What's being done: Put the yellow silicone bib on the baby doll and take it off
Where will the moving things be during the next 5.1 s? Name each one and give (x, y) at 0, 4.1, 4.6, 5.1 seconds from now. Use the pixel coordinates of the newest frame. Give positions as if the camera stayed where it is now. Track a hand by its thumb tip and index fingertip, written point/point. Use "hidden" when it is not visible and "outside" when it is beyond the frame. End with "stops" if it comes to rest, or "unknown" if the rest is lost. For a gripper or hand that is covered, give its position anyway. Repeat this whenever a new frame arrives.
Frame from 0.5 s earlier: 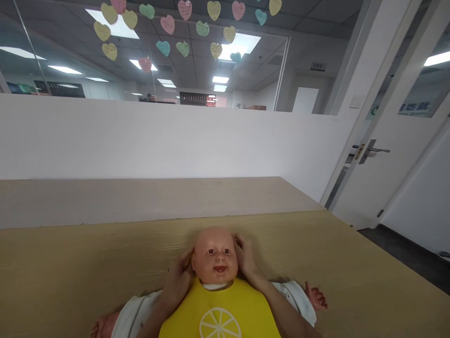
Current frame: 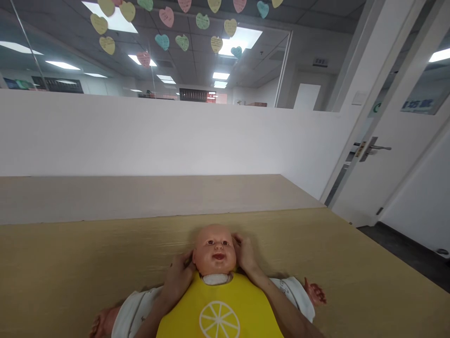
yellow silicone bib: (219, 321) (325, 257) stops
right hand: (230, 238)/(224, 242) (352, 244)/(360, 244) (383, 254)/(391, 256) (375, 263)/(376, 260)

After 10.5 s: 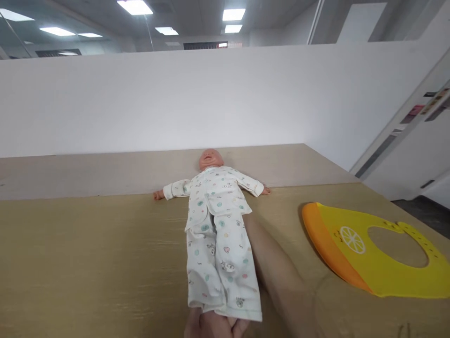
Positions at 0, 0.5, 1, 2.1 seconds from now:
baby doll in white pajamas: (214, 202) (214, 219) stops
left hand: (200, 294)/(223, 269) (195, 321)/(215, 313) unknown

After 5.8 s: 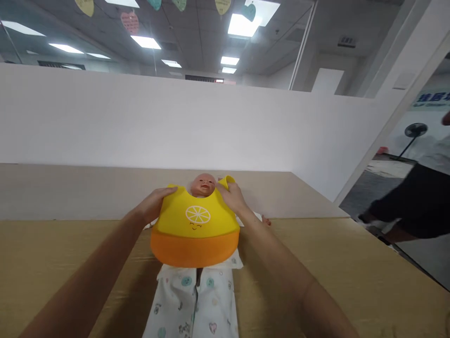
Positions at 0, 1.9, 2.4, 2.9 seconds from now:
baby doll in white pajamas: (197, 274) (199, 247) (200, 247) (200, 251)
left hand: (182, 191)/(185, 193) (188, 191)/(195, 185) (190, 191)/(197, 188) (194, 195)/(197, 194)

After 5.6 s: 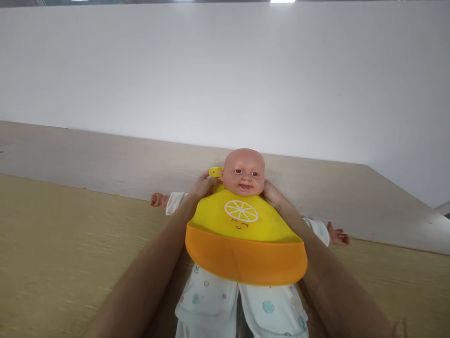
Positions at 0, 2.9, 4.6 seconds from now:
left hand: (224, 182)/(222, 174) (224, 177)/(229, 177) (228, 182)/(220, 186)
right hand: (250, 185)/(245, 179) (254, 177)/(250, 175) (254, 181)/(249, 182)

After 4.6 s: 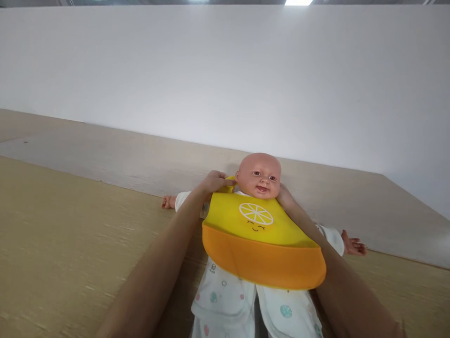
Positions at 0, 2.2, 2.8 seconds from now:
left hand: (240, 183)/(232, 186) (234, 174)/(230, 180) (234, 179)/(238, 180)

